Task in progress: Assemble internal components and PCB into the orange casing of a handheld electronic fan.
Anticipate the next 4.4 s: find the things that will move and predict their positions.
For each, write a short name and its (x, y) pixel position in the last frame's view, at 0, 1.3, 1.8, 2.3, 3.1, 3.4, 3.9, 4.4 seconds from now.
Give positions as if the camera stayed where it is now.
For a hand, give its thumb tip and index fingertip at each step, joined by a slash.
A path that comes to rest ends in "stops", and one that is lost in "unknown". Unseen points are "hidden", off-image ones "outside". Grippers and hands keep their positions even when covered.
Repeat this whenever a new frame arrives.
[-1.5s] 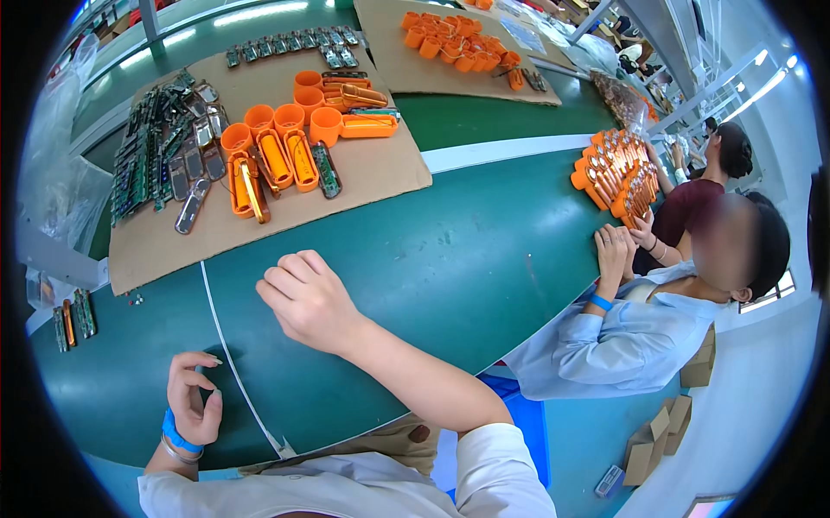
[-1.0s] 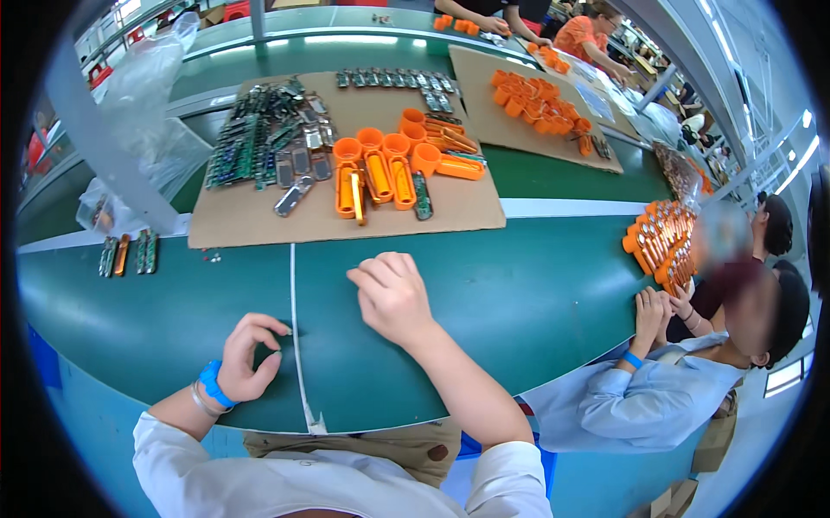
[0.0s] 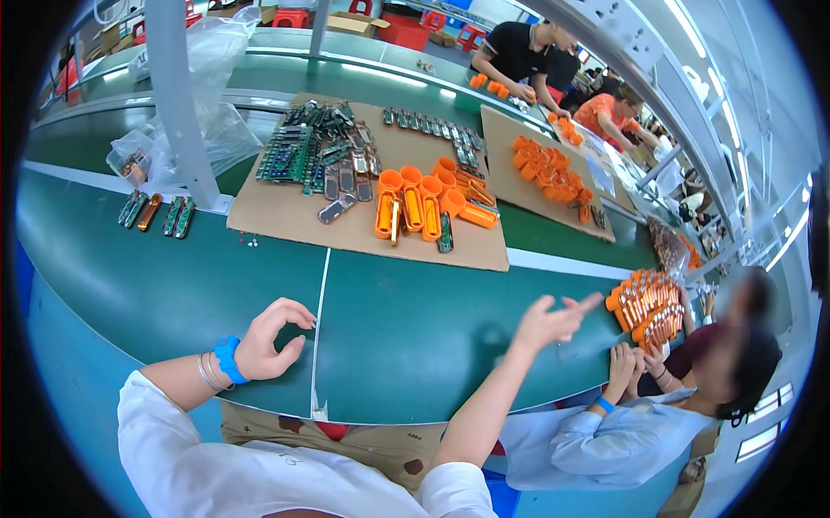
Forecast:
left hand: (298, 341)/(304, 329) (298, 342)/(306, 330) (298, 344)/(306, 332) (298, 344)/(307, 332) (295, 348)/(301, 348) (293, 351)/(299, 355) (300, 350)/(316, 338) (311, 341)/(328, 320)
right hand: (550, 304)/(598, 304) (503, 275)/(550, 252) (503, 277)/(544, 250) (506, 277)/(552, 255) (460, 294)/(458, 276) (459, 295)/(457, 277) (432, 293)/(433, 293) (336, 367)/(323, 356)

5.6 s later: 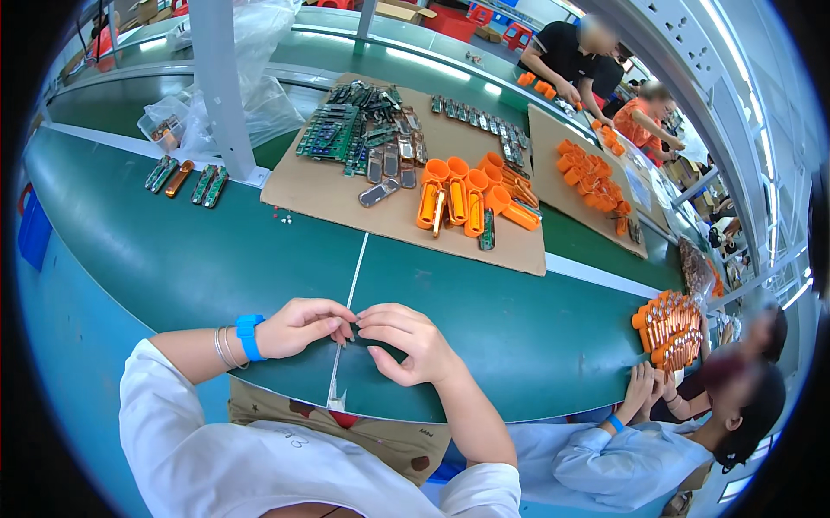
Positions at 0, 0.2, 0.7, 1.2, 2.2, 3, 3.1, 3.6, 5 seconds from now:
left hand: (336, 322)/(355, 320) (336, 325)/(357, 320) (337, 324)/(358, 315) (337, 328)/(360, 315) (326, 314)/(343, 274) (335, 332)/(357, 291) (335, 333)/(358, 292) (337, 340)/(362, 298) (327, 340)/(351, 295)
right hand: (373, 349)/(367, 335) (374, 348)/(369, 334) (377, 346)/(368, 333) (378, 344)/(370, 335) (358, 321)/(353, 300) (373, 333)/(363, 312) stops

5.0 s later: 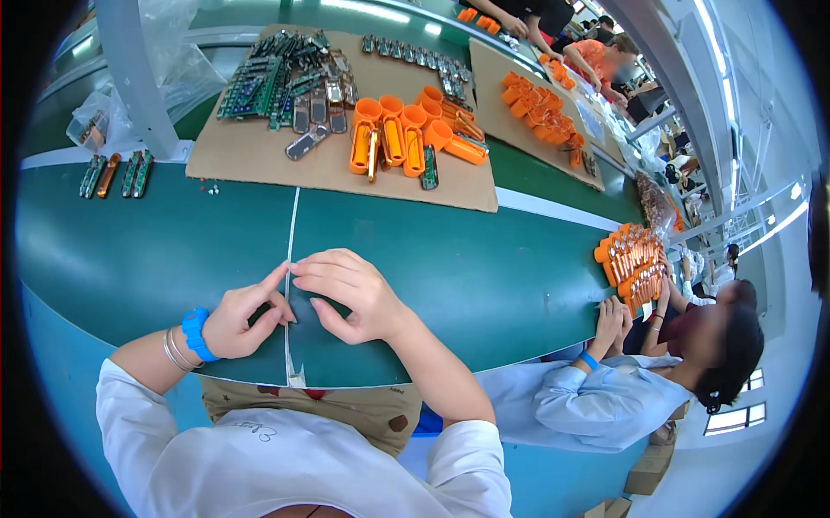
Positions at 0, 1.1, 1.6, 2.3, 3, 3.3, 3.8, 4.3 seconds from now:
right hand: (320, 299)/(302, 282) (315, 319)/(295, 290) (319, 311)/(299, 285) stops

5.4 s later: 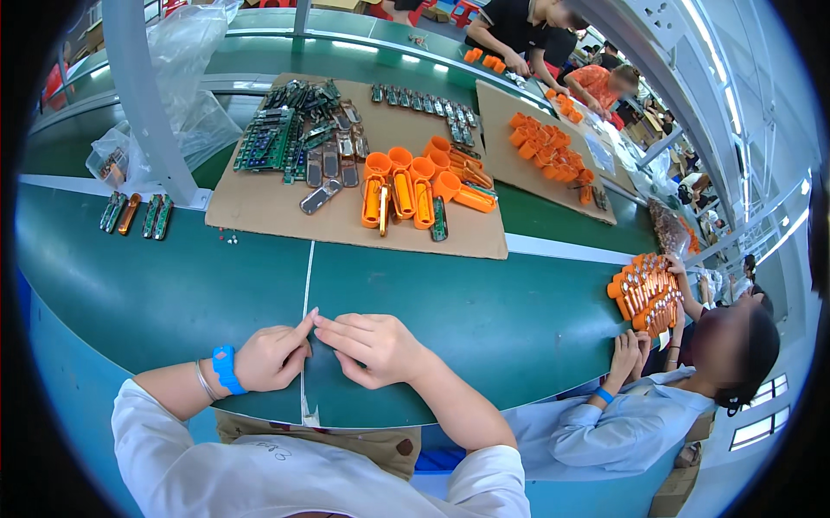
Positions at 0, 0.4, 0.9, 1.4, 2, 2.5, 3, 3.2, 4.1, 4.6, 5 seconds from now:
orange fan casing: (586, 186) (586, 186) (586, 186) (586, 186) (596, 247) (496, 343) (467, 356) (465, 355) (458, 328) (447, 334) (442, 337)
green circuit board: hidden hidden hidden hidden (576, 256) (469, 362) (441, 352) (439, 338) (431, 349) hidden hidden
left hand: (299, 354)/(315, 311) (295, 353)/(311, 312) (279, 333)/(283, 288) (244, 342)/(245, 297) (261, 327)/(267, 287) (389, 374)/(405, 343) (440, 364)/(442, 348) (441, 347)/(444, 337) (444, 356)/(453, 337) (430, 344)/(431, 336) (425, 339)/(429, 340)
right hand: (343, 350)/(322, 328) (342, 345)/(324, 326) (569, 222)/(572, 227) (579, 195)/(589, 200) (590, 273)/(603, 268) (487, 384)/(509, 370) (455, 391)/(474, 380) (455, 391)/(471, 381) (451, 347)/(452, 341) (437, 344)/(437, 339) (428, 346)/(429, 342)

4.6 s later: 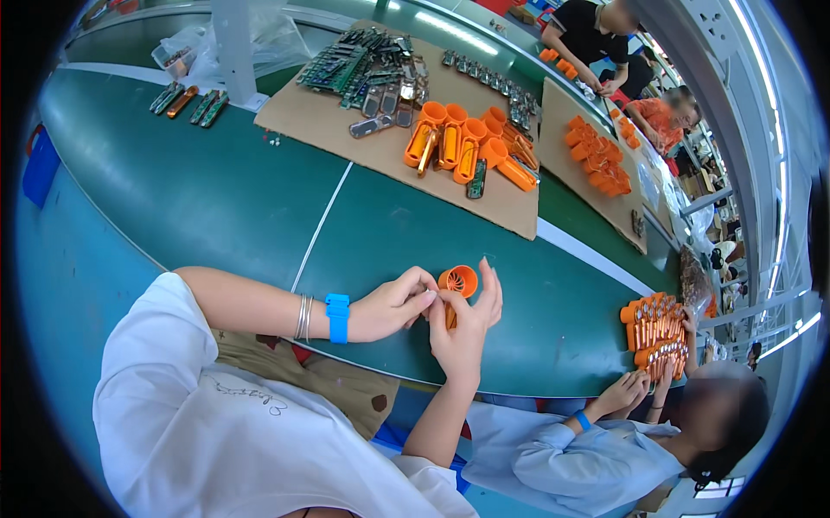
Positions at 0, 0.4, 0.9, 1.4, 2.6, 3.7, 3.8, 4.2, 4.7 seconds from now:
left hand: (433, 297)/(436, 292) (430, 293)/(434, 296) (433, 279)/(432, 286) (427, 271)/(431, 279) (433, 277)/(428, 287) (432, 278)/(424, 290) (430, 277)/(422, 291) (429, 274)/(423, 287) (429, 276)/(421, 283)

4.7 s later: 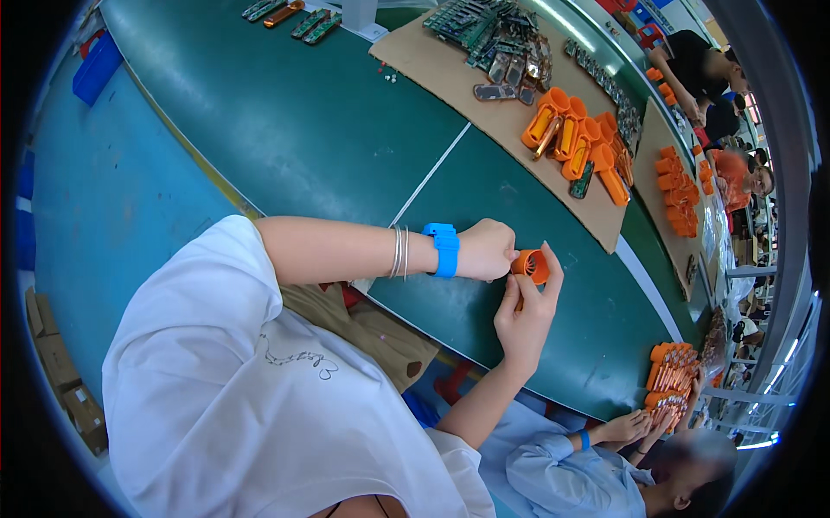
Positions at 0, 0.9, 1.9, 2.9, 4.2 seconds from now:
orange fan casing: (527, 275) (586, 301) (581, 315) (583, 318) (541, 276)
green circuit board: hidden hidden (454, 112) (457, 123) (450, 169)
left hand: (514, 257)/(502, 261) (513, 227)/(505, 225) (486, 83)/(488, 105) (491, 89)/(478, 113) (510, 266)/(506, 251)
right hand: (518, 280)/(516, 276) (581, 300)/(579, 299) (610, 319)/(602, 310) (607, 323)/(598, 316) (527, 280)/(532, 277)

